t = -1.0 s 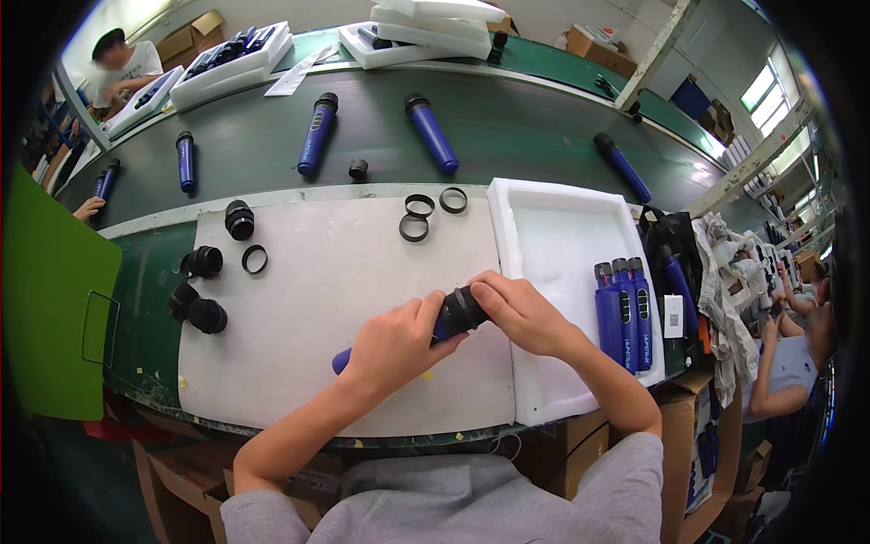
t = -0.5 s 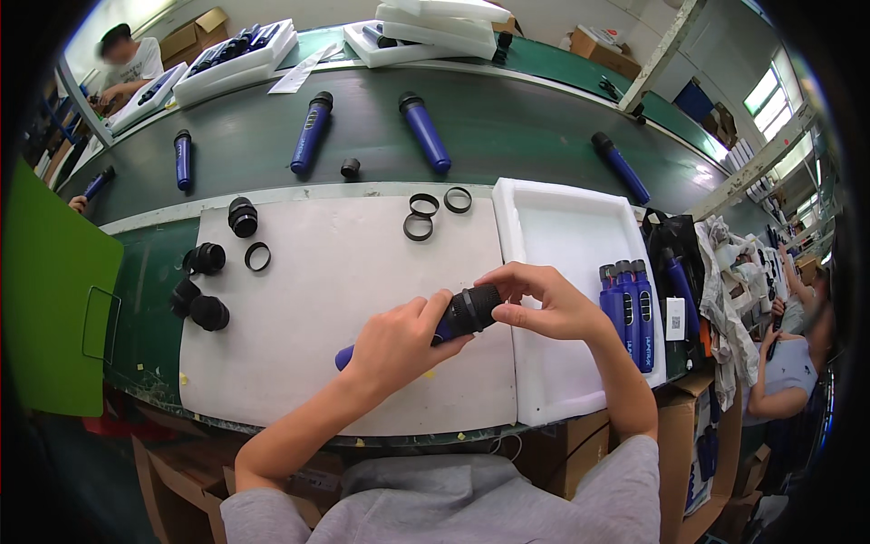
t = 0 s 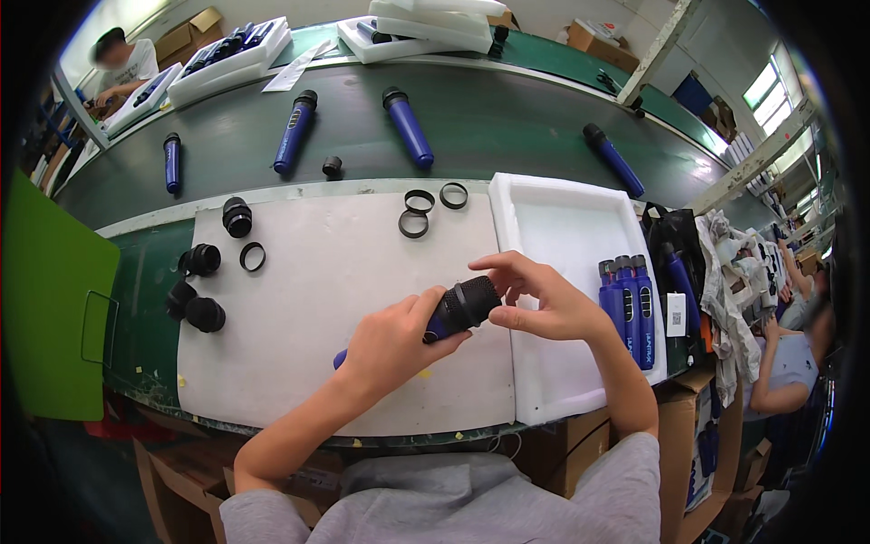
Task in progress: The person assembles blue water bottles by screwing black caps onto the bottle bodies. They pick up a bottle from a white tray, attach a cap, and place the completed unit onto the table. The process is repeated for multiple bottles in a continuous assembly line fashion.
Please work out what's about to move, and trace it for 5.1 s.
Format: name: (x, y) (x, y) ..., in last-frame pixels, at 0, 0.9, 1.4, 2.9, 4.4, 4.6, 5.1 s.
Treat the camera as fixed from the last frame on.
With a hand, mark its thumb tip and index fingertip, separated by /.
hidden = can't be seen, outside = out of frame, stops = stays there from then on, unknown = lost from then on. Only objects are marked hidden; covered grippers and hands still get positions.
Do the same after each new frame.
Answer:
blue microphone with black mesh cap: (420, 330) (426, 335) (427, 338) (425, 355) (438, 359) stops
left hand: (457, 337)/(441, 295) (465, 350)/(448, 311) (466, 348)/(449, 313) (467, 359)/(456, 352) (485, 365)/(464, 358) (483, 362)/(461, 352) (480, 371)/(462, 374)
right hand: (488, 304)/(477, 282) (487, 323)/(476, 289) (481, 317)/(480, 295) (485, 330)/(466, 293) (486, 331)/(475, 294) (483, 329)/(471, 293) (492, 349)/(465, 290)

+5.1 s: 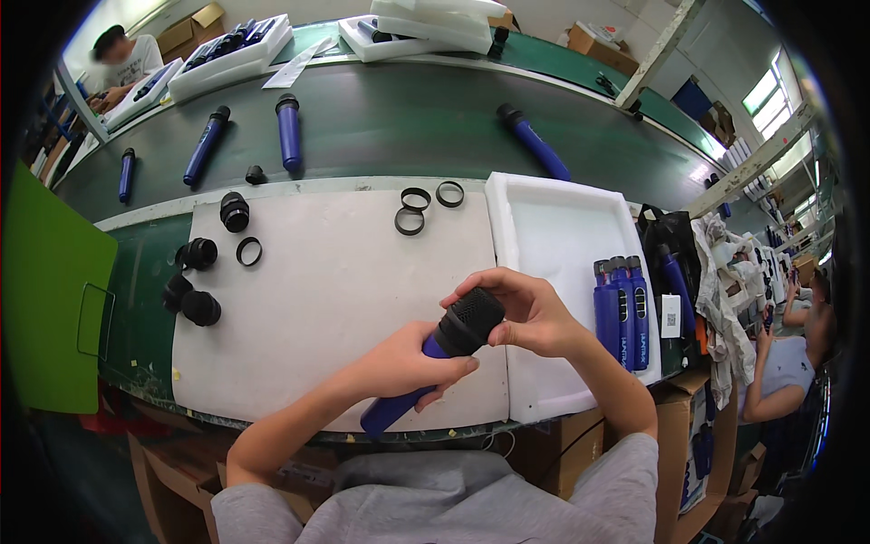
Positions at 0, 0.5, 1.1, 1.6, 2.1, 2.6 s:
blue microphone with black mesh cap: (432, 360) (430, 352) (438, 335) (441, 318) (468, 265) (456, 299)
left hand: (474, 368)/(455, 371) (474, 357)/(455, 349) (460, 524)/(450, 525) (528, 481)/(526, 474) (509, 292)/(483, 271) (470, 333)/(467, 319)
right hand: (486, 345)/(459, 287) (472, 336)/(457, 282) (468, 280)/(458, 269) (478, 266)/(467, 252) (524, 256)/(515, 214) (483, 324)/(501, 272)

